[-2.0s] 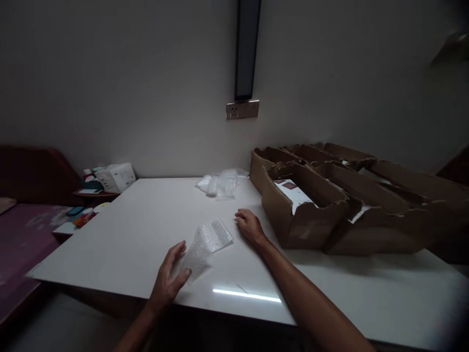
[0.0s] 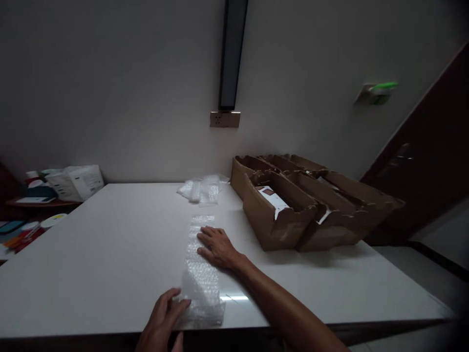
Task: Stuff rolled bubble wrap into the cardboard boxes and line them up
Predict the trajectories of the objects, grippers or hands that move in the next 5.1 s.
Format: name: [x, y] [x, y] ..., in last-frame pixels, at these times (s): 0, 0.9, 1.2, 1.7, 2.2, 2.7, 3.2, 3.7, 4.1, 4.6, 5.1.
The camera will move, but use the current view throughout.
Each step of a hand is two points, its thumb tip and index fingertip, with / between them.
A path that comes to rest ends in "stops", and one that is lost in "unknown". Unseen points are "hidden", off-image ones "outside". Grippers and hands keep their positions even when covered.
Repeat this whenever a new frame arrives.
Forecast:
cardboard box holding a white product carton: [276, 210] [276, 210] [276, 210] [276, 210] [276, 210] [276, 210] [276, 210] [276, 210] [276, 210] [271, 219] [202, 251]
bubble wrap strip: [203, 271] [198, 257] [197, 254] [190, 264] [189, 271] [187, 273] [181, 273] [195, 296] [273, 288] [297, 270] [327, 248]
left hand: [182, 330]/[190, 304] [181, 271]/[181, 256] [181, 270]/[183, 248] [178, 294]/[186, 287] [178, 306]/[187, 286] [177, 307]/[185, 285] [167, 288]/[163, 269] [186, 293]/[181, 265] [253, 256]/[265, 235] [252, 221]/[257, 223] [141, 228]/[141, 209]
right hand: [199, 250]/[196, 239] [222, 291]/[220, 268] [206, 302]/[195, 285] [207, 293]/[200, 287] [203, 296]/[194, 292] [203, 297]/[196, 287] [197, 286]/[190, 277] [209, 300]/[207, 285] [278, 292]/[272, 288] unknown

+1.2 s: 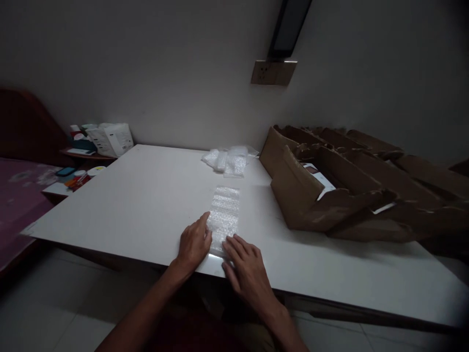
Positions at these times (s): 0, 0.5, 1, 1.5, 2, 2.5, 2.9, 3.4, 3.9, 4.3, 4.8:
cardboard box holding a white product carton: [320, 191] [320, 191] [320, 191] [320, 191] [320, 191] [320, 191] [320, 191] [315, 200] [235, 219] [237, 210] [245, 208]
bubble wrap strip: [224, 221] [217, 229] [216, 234] [214, 236] [208, 234] [222, 256] [303, 267] [343, 258] [404, 244] [301, 194] [290, 194]
left hand: [206, 232]/[209, 214] [205, 250]/[211, 246] [205, 259]/[214, 246] [203, 260]/[212, 245] [195, 244]/[191, 227] [214, 251]/[208, 228] [293, 234]/[315, 215] [293, 199]/[300, 202] [177, 187]/[176, 169] [208, 225]/[199, 198] [211, 224]/[204, 201]
right hand: [229, 262]/[220, 247] [232, 256]/[225, 249] [228, 257]/[219, 252] [227, 257]/[221, 248] [221, 248]/[215, 239] [235, 262]/[232, 250] [308, 271]/[299, 266] unknown

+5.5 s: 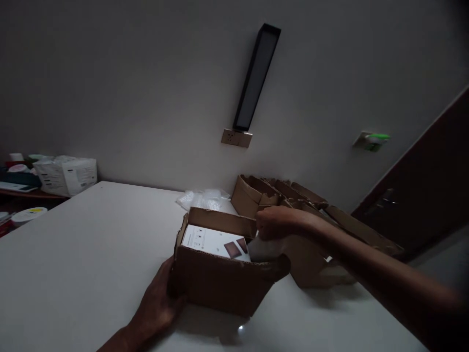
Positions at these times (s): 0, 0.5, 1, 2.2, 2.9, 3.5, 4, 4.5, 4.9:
cardboard box holding a white product carton: [224, 264] [226, 263] [225, 264] [204, 262] [132, 240] [92, 242] [73, 219] [65, 216] [109, 214]
bubble wrap strip: [260, 249] [259, 249] [256, 253] [104, 221] stops
left hand: [184, 291]/[179, 257] [185, 291]/[180, 256] [184, 292]/[180, 258] [168, 290]/[155, 259] [92, 241]/[80, 227] [89, 297]/[48, 273] [84, 255]/[26, 237] [17, 231]/[45, 223] [84, 228]/[97, 220]

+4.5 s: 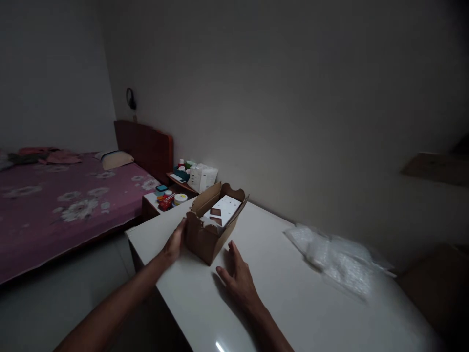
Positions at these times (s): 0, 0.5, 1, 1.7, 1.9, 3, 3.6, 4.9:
cardboard box holding a white product carton: [215, 223] [239, 235] [246, 238] [245, 235] [248, 235] [221, 197] [221, 185] [222, 190]
left hand: [187, 219]/[193, 217] [215, 234]/[220, 229] unknown
right hand: [220, 268]/[230, 243] [236, 271]/[244, 252] [238, 277]/[239, 278] [240, 272]/[245, 272] [242, 276]/[248, 275] [219, 223]/[227, 214] [218, 206]/[223, 202] unknown

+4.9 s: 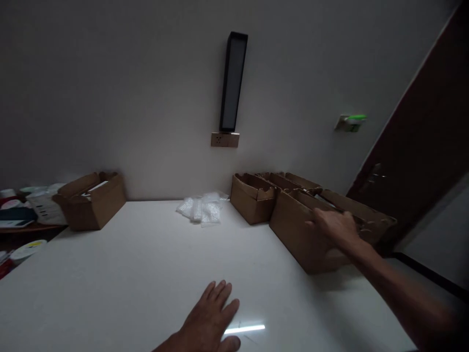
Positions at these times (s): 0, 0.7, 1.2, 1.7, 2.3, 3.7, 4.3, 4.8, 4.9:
cardboard box holding purple-and-white packs: [311, 232] [220, 288] [189, 254] [177, 230] [179, 229] stops
bubble wrap strip: hidden hidden hidden [218, 209] [232, 223] [239, 300] [248, 300] [206, 295] [190, 297]
left hand: [238, 343]/[239, 300] [169, 326]/[154, 282] [167, 287]/[156, 266] [164, 255]/[149, 246] [164, 253]/[152, 243] [183, 290]/[185, 269] [191, 311]/[199, 299] [175, 289]/[176, 279] [176, 280]/[176, 271]
right hand: [302, 218]/[310, 216] [282, 292]/[271, 273] [223, 280]/[218, 261] [224, 219]/[223, 214] [242, 226]/[244, 233] [280, 291]/[275, 272] [306, 301]/[303, 294] [235, 285]/[237, 272] [202, 295]/[206, 270]

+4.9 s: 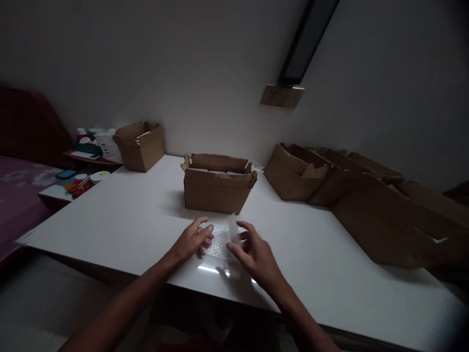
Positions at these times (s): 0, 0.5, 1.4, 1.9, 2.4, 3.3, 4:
bubble wrap strip: [222, 241] [222, 241] [228, 246] [237, 247] [230, 158] [221, 175] [222, 169]
left hand: [211, 226]/[209, 220] [201, 235]/[207, 220] [204, 235]/[203, 236] [215, 244]/[219, 236] [217, 155]/[212, 168] [213, 161]/[197, 173] [181, 182]/[177, 170]
right hand: [234, 242]/[238, 226] [243, 240]/[235, 235] [251, 242]/[255, 247] [258, 253]/[254, 239] [252, 160]/[243, 158] [244, 176]/[238, 174] [262, 185]/[259, 177]

